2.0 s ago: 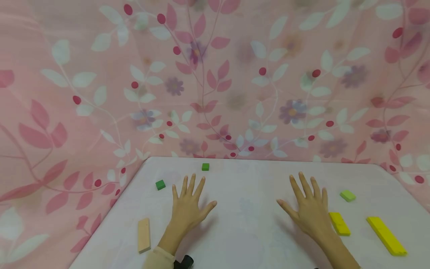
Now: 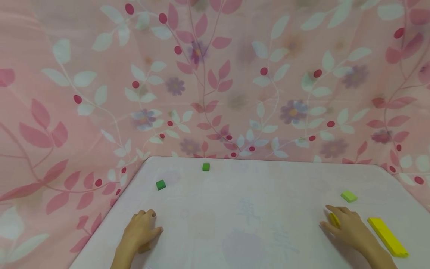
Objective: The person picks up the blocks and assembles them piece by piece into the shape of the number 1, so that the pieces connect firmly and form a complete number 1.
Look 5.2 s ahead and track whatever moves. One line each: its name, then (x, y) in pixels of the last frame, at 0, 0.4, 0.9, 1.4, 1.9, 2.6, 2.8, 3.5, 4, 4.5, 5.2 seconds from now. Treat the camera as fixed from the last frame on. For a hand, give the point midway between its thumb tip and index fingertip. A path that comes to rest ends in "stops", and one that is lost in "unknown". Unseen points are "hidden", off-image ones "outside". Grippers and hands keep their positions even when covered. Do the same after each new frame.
plain wooden rectangular block: (144, 235) (144, 235) (144, 235) (145, 234) (145, 233) (145, 233) (146, 233) (148, 232) (148, 237) (157, 230) (174, 221)
left hand: (156, 226) (152, 226) (151, 226) (149, 228) (145, 236) (144, 235) (144, 235) (146, 233) (142, 236) (145, 236) (162, 226)
right hand: (322, 216) (325, 219) (332, 222) (334, 225) stops

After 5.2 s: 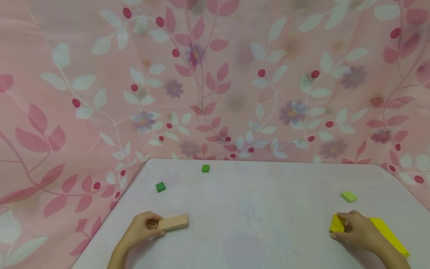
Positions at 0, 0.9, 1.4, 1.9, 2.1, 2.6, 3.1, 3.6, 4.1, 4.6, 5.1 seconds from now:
plain wooden rectangular block: (173, 223) (185, 222) (187, 221) (192, 218) (195, 217) (204, 216) (213, 215) (218, 215) (226, 215) (232, 216) (238, 220)
left hand: (162, 228) (174, 226) (176, 226) (181, 223) (184, 222) (193, 220) (202, 219) (208, 219) (215, 218) (220, 219) (227, 223)

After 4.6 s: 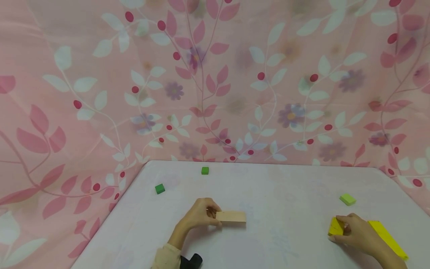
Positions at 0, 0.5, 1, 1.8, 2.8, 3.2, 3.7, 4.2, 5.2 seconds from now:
plain wooden rectangular block: (231, 218) (238, 222) (244, 227) (249, 235) stops
short yellow block: (335, 227) (336, 227) (335, 227) (335, 227) (331, 225) (322, 221) (309, 216) (292, 213) (276, 212)
left hand: (219, 221) (226, 225) (233, 230) (237, 237) stops
right hand: (332, 229) (332, 230) (332, 230) (332, 230) (329, 227) (321, 223) (308, 218) (290, 216) (274, 215)

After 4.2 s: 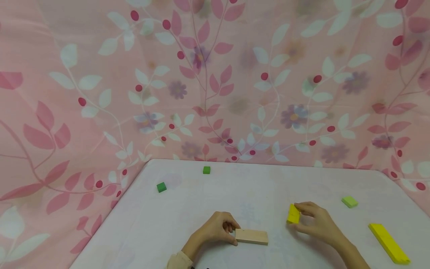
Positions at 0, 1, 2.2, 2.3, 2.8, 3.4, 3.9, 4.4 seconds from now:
short yellow block: (294, 214) (277, 212) (262, 214) (261, 214) (256, 218) (253, 220) stops
right hand: (292, 217) (276, 215) (259, 216) (258, 217) (253, 219) stops

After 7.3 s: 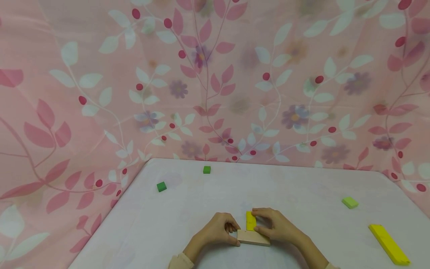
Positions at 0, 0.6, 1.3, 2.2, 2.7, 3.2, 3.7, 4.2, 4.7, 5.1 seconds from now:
long yellow block: (389, 244) (389, 244) (389, 244) (389, 244) (389, 244) (389, 244) (379, 245) (370, 240) stops
right hand: (252, 223) (269, 226) (289, 232) (322, 236) (338, 234) (361, 233) (367, 233) (368, 236) (372, 244) (372, 244)

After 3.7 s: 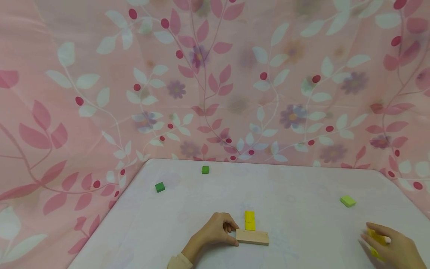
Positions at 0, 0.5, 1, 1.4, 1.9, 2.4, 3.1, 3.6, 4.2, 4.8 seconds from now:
long yellow block: (376, 242) (367, 238) (366, 236) (367, 236) (362, 235) (355, 232) (346, 226) (336, 218) (326, 213) (314, 207)
right hand: (365, 231) (365, 234) (369, 242) (370, 242) (364, 240) (357, 236) (347, 226) (337, 220) (327, 215) (314, 209)

